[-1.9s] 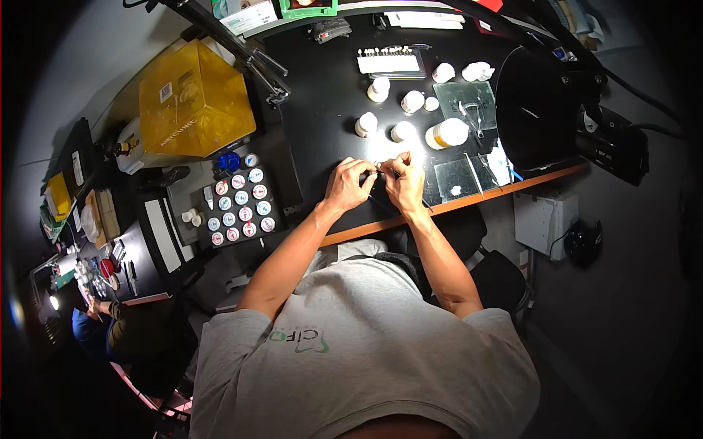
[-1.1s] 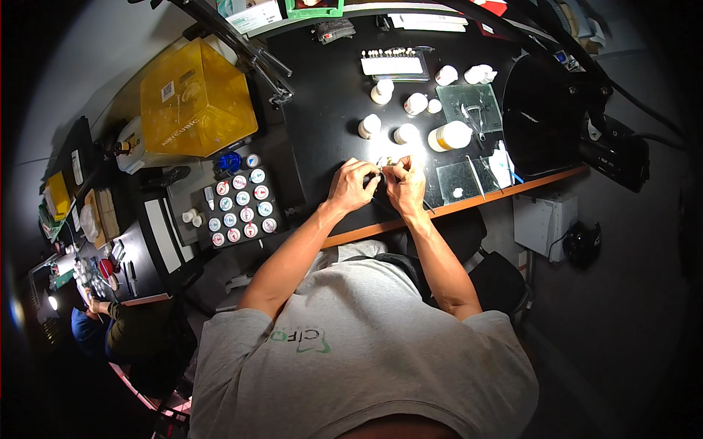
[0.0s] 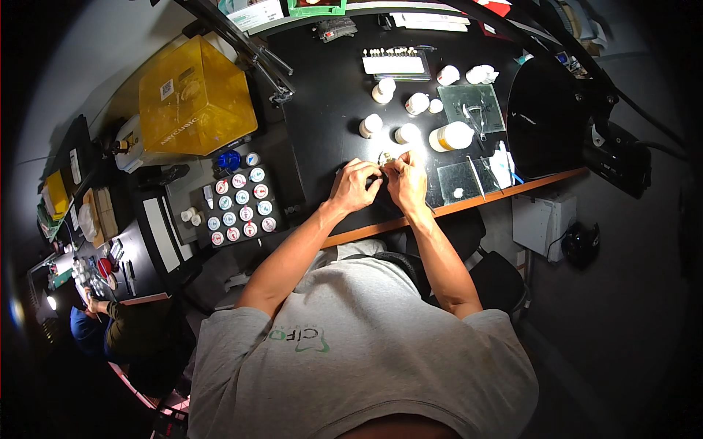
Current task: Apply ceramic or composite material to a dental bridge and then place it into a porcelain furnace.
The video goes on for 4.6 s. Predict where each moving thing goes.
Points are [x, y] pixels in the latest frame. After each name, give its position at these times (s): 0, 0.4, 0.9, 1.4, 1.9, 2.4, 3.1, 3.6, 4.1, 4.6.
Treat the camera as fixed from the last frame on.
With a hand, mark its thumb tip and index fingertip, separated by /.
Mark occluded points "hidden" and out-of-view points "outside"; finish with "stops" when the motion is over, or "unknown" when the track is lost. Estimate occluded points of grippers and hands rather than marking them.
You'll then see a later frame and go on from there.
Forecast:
gray drawer of small jars: hidden hidden hidden hidden hidden hidden hidden [268, 208] [279, 233] [279, 233]
left hand: [377, 180]/[375, 175] [380, 182]/[379, 176] [380, 181]/[379, 174] [378, 183]/[378, 178] [365, 195]/[367, 189] [305, 224]/[300, 235] [324, 237]/[326, 242] [314, 199]/[294, 216] [323, 231]/[301, 226] [330, 243]/[313, 228]
right hand: [386, 170]/[387, 166] [389, 169]/[388, 166] [391, 166]/[391, 159] [382, 182]/[384, 180] [396, 166]/[398, 165] [380, 180]/[378, 180] [341, 233]/[341, 233] [345, 229]/[343, 230] [337, 238]/[327, 236] [323, 246]/[316, 241]

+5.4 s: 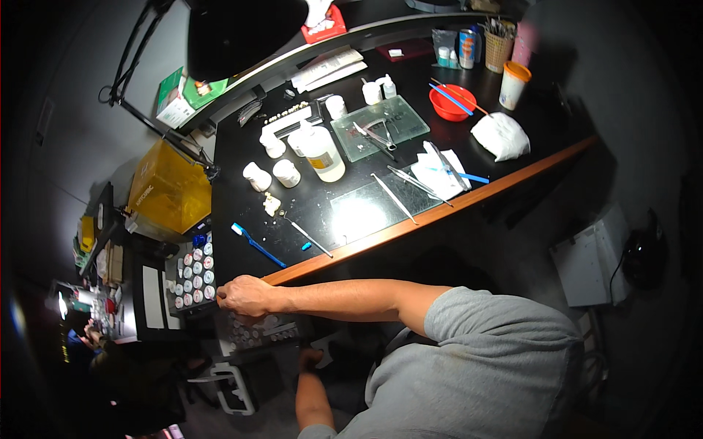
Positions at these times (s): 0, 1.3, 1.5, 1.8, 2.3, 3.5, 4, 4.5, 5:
left hand: [321, 350]/[310, 336] [316, 365]/[304, 364] [310, 366]/[301, 366] [303, 366]/[296, 367] [316, 347]/[299, 337] [324, 361]/[313, 357] [316, 351]/[310, 350] [219, 293]/[222, 293] [212, 282]/[216, 284]
right hand: [232, 314]/[227, 308] [455, 272]/[462, 264] [455, 263]/[460, 256] [430, 246]/[433, 236] [382, 288]/[384, 254] [381, 290]/[386, 255] [384, 285]/[387, 253] stops

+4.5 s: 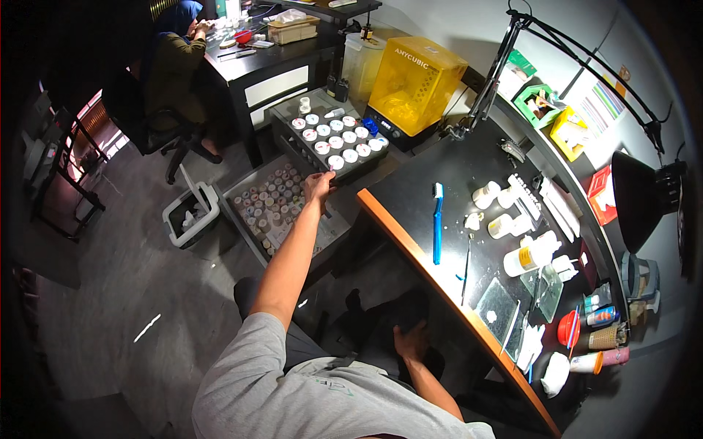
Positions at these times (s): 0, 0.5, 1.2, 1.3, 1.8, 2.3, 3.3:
dark tray of white-lidded jars: [333, 138] [342, 136] [338, 123] [329, 116] [251, 191] [281, 187] [292, 189]
left hand: [330, 170]/[327, 172] [342, 160]/[337, 164] [339, 155]/[330, 143] [323, 156]/[315, 142] [253, 231]/[246, 214] [290, 220]/[280, 209] [300, 215]/[295, 216]

